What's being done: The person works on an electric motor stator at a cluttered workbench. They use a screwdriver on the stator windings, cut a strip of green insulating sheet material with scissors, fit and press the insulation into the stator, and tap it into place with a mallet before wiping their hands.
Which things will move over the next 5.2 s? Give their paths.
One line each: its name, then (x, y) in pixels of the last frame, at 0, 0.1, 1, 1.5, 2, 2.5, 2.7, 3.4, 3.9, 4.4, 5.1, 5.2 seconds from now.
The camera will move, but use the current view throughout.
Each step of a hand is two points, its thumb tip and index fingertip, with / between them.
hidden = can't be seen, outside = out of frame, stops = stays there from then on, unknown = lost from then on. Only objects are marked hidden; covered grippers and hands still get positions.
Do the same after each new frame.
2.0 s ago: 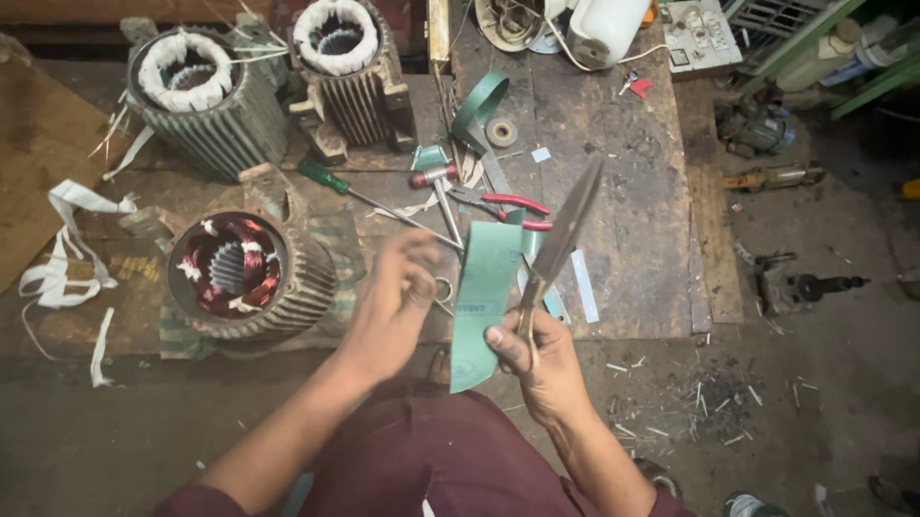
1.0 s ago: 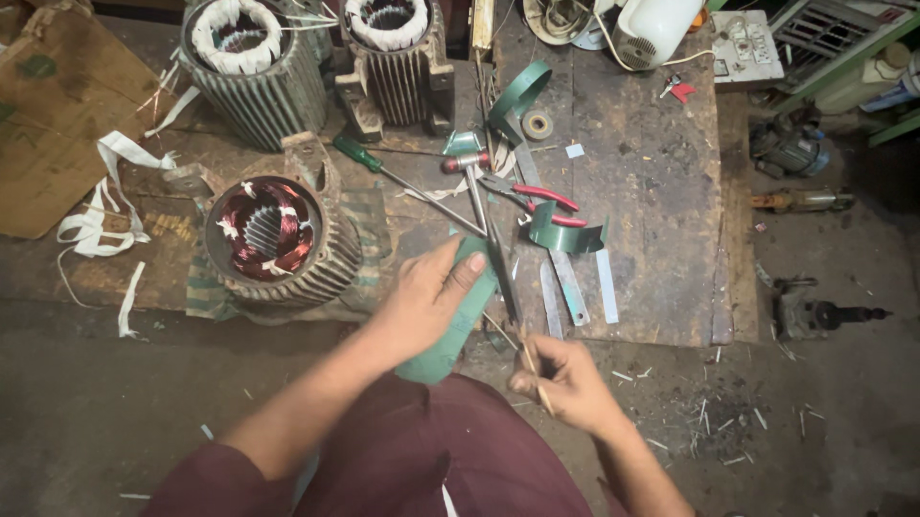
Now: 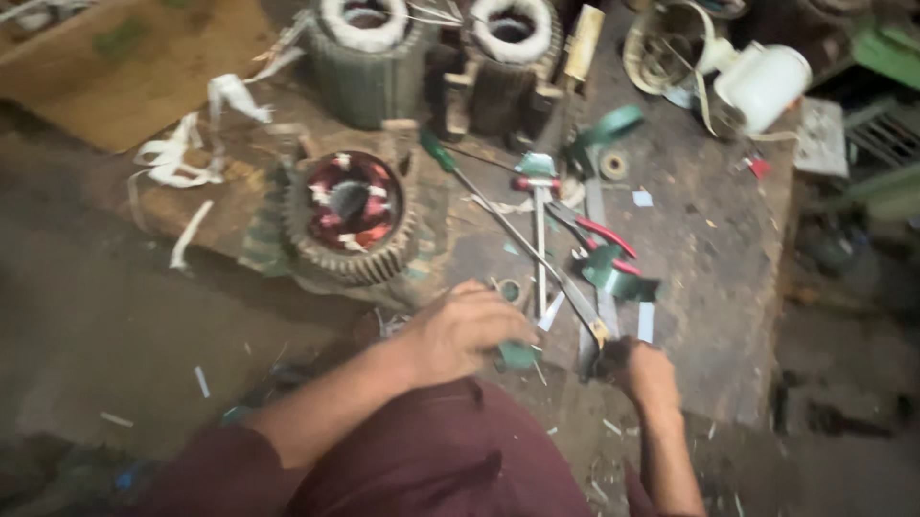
green insulating sheet strip: (515, 349) (503, 370) (365, 173) (370, 177) (362, 170) (330, 170) (343, 170) (387, 170) (412, 173) (444, 176) hidden hidden
left hand: (500, 348)/(526, 336) (491, 357)/(512, 358) (340, 184)/(345, 170) (355, 184)/(349, 175) (364, 182)/(350, 177) (347, 178)/(322, 164) (345, 184)/(329, 176) (382, 177)/(369, 191) (369, 185)/(356, 195) (380, 140)/(392, 147) (338, 265)/(351, 248) (336, 262)/(352, 246)
right hand: (598, 355)/(608, 345) (587, 314)/(594, 304) (425, 171)/(399, 155) (404, 186)/(395, 172) (395, 175)/(381, 168) (384, 188)/(386, 179) (383, 172)/(396, 159) (427, 174)/(435, 166) (408, 188)/(411, 174) (459, 212)/(426, 192) (420, 283)/(402, 256) (427, 276)/(404, 249)

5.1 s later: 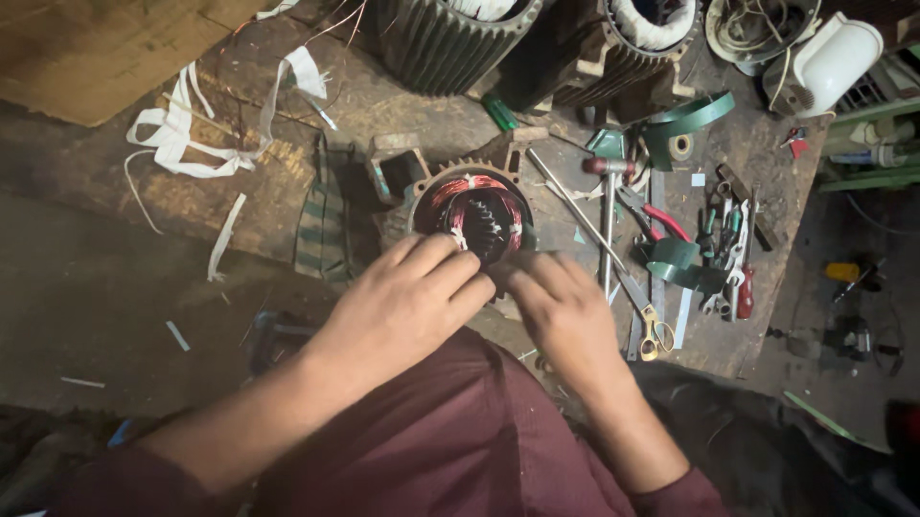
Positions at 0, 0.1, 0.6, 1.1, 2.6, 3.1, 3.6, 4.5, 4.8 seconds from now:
large brass-handled scissors: (644, 309) (644, 309) (644, 309) (644, 309) (644, 309) (644, 309) (644, 309) (624, 307) (626, 308)
motor stator with exposed copper windings: (471, 218) (471, 218) (471, 218) (471, 226) (472, 245) (482, 250) (469, 225) stops
left hand: (460, 305)/(474, 286) (456, 300)/(473, 282) (448, 297)/(464, 273) (445, 298)/(463, 275) (447, 301)/(432, 284) (456, 317)/(469, 312) (401, 265)/(405, 247) (336, 269)/(323, 258) (409, 246)/(396, 218)
right hand: (522, 302)/(504, 276) (532, 297)/(510, 271) (534, 296)/(513, 272) (540, 290)/(517, 273) (532, 304)/(532, 285) (548, 298)/(540, 269) (509, 231)/(536, 155) (622, 339)/(630, 324) (634, 336)/(647, 324)

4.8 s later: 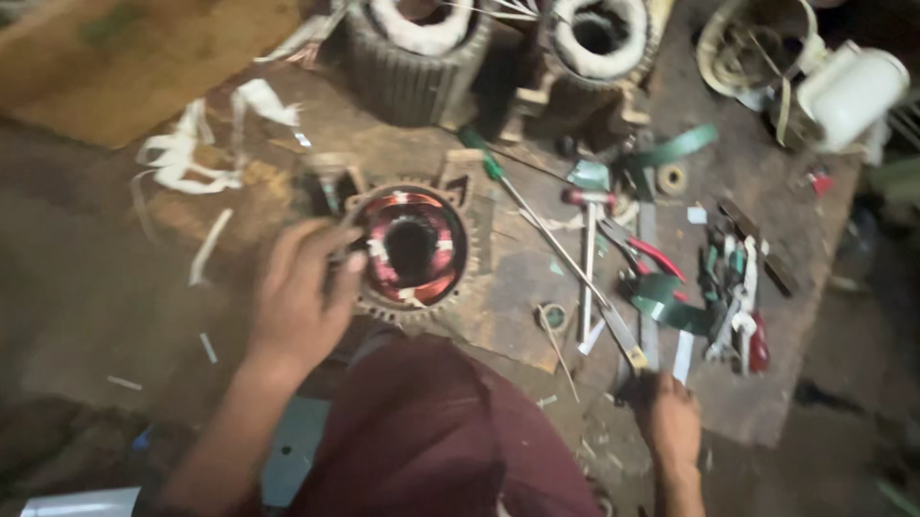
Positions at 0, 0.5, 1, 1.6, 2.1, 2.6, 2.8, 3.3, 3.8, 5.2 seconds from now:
large brass-handled scissors: (631, 353) (652, 363) (623, 326) (531, 366) (496, 335) (478, 321) (464, 316) (511, 377) (486, 352) (493, 316)
motor stator with exposed copper windings: (407, 244) (412, 244) (430, 255) (428, 252) (433, 259) (435, 258) (434, 260) (429, 245) (426, 245) (410, 245)
red-tipped mallet with metal handle: (589, 247) (589, 247) (589, 247) (589, 247) (589, 247) (589, 247) (589, 247) (589, 247) (589, 247) (595, 228)
left hand: (357, 260)/(346, 232) (398, 215)/(394, 178) (557, 194)/(587, 147) (418, 263)/(418, 191) (437, 278)/(446, 208) (436, 266)/(444, 220) (438, 268)/(446, 223) (438, 342)/(468, 291) (452, 324)/(452, 298) (403, 327)/(399, 305)
right hand: (640, 385)/(656, 373) (655, 403)/(653, 397) (627, 381)/(619, 371) (523, 441)/(548, 450) (530, 385)/(536, 426) (516, 376)/(524, 421) (509, 381)/(516, 419) (559, 472)/(586, 437) (617, 459)/(631, 481) (593, 249)/(611, 235)

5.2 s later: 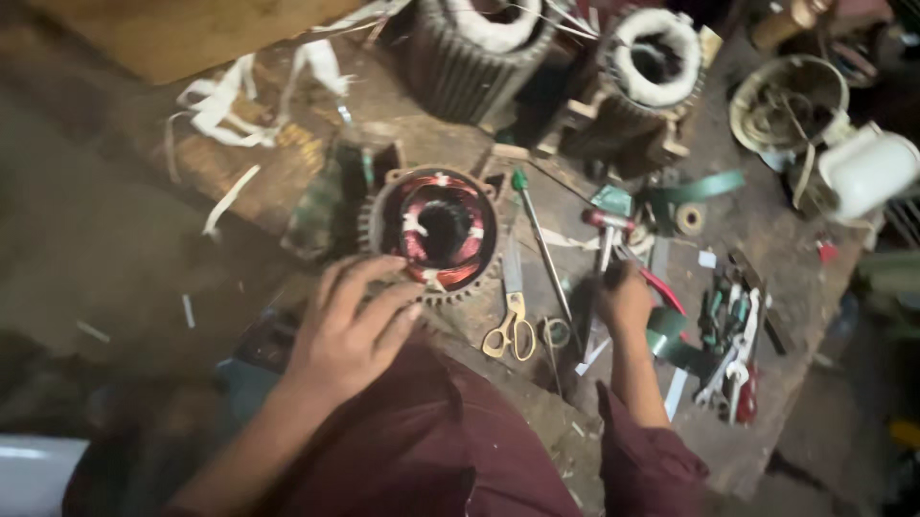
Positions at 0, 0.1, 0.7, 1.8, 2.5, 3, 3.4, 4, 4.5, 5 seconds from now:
red-tipped mallet with metal handle: (605, 256) (610, 249) (550, 261) (540, 206) (614, 229) (561, 246) (556, 179) (569, 248) (614, 288) (681, 322)
left hand: (411, 310)/(412, 287) (420, 313)/(419, 293) (452, 282)/(449, 243) (459, 297)/(455, 269) (458, 304)/(466, 267) (454, 285)/(461, 251) (453, 284)/(455, 253) (452, 292)/(458, 262) (439, 287)/(445, 252) (612, 277)/(646, 179)
right hand: (597, 277)/(617, 267) (613, 265)/(629, 258) (652, 344)/(632, 286) (666, 320)/(630, 267) (690, 353)/(659, 302) (695, 304)/(628, 254) (666, 253)/(641, 215) (684, 329)/(652, 279) (653, 381)/(667, 335) (642, 399)/(670, 359)

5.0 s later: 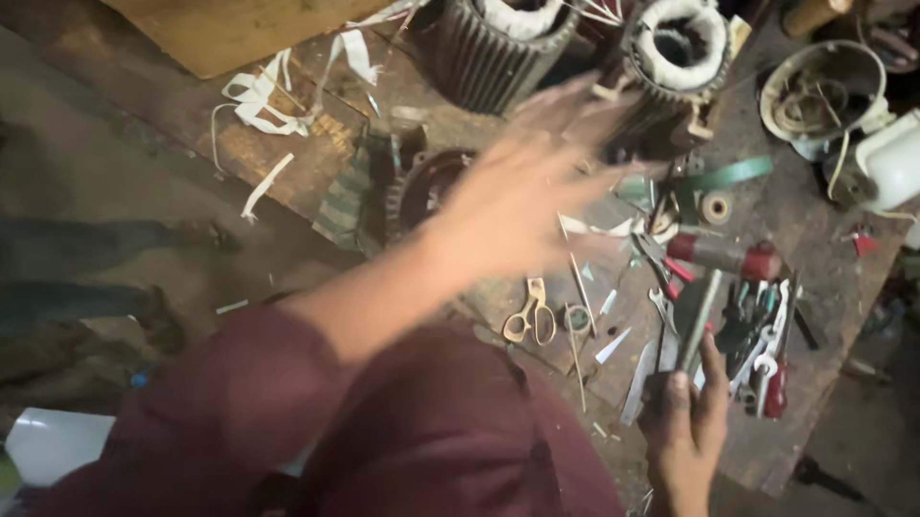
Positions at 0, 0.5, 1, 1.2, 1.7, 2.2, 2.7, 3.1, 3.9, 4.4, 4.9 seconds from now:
motor stator with exposed copper windings: (436, 194) (436, 194) (458, 192) (452, 194) (458, 200) (457, 206) (460, 170) (455, 185) (453, 185) (456, 203) (454, 209)
red-tipped mallet with metal handle: (704, 304) (608, 319) (699, 322) (467, 331) (609, 387) (481, 348) (694, 405) (577, 342) (551, 307) (450, 295) (656, 363)
left hand: (632, 251)/(667, 155) (460, 181)/(480, 149) (421, 241)/(432, 225) (417, 245)/(422, 229) (410, 248)/(420, 235) (406, 252)/(416, 240) (413, 208)/(446, 182) (420, 210)/(441, 181) (418, 170)/(435, 153) (422, 191)/(430, 179) (412, 226)/(437, 199)
right hand: (664, 388)/(694, 349) (596, 406)/(621, 366) (591, 415)/(614, 375) (485, 432)/(499, 401) (495, 451)/(523, 395) (477, 456)/(502, 389) (551, 439)/(610, 431) (497, 411)/(555, 391) (471, 382)/(526, 355) (439, 386)/(478, 350) (462, 406)/(482, 372)

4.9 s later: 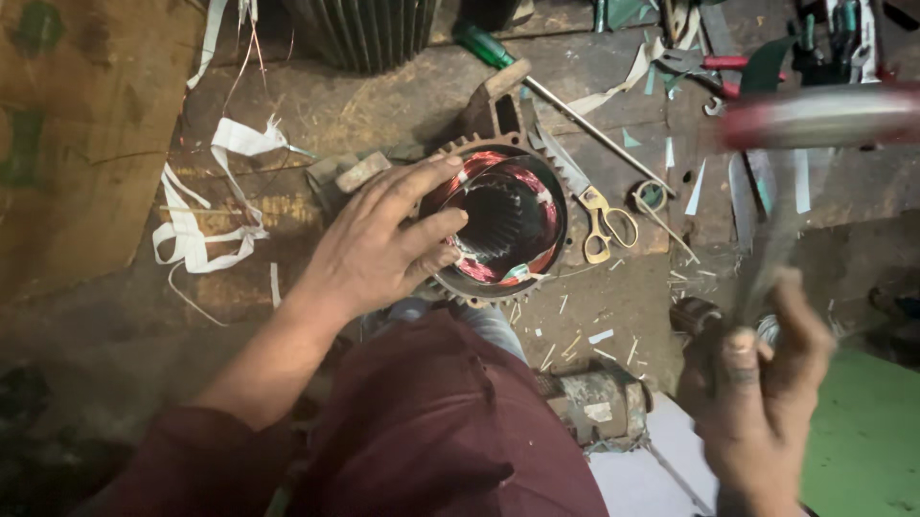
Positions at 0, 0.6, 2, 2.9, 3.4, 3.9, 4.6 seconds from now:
red-tipped mallet with metal handle: (788, 208) (618, 267) (656, 131) (605, 148) stops
left hand: (453, 254)/(458, 213) (458, 259)/(459, 219) (620, 80)/outside (397, 250)/(330, 192) (442, 80)/outside (463, 131)/(417, 100) (461, 182)/(442, 157)
right hand: (614, 360)/(611, 322) (685, 373)/(684, 309) (674, 187)/(688, 144) outside (605, 43)/outside (557, 119)/(548, 46) (547, 220)/(495, 161)

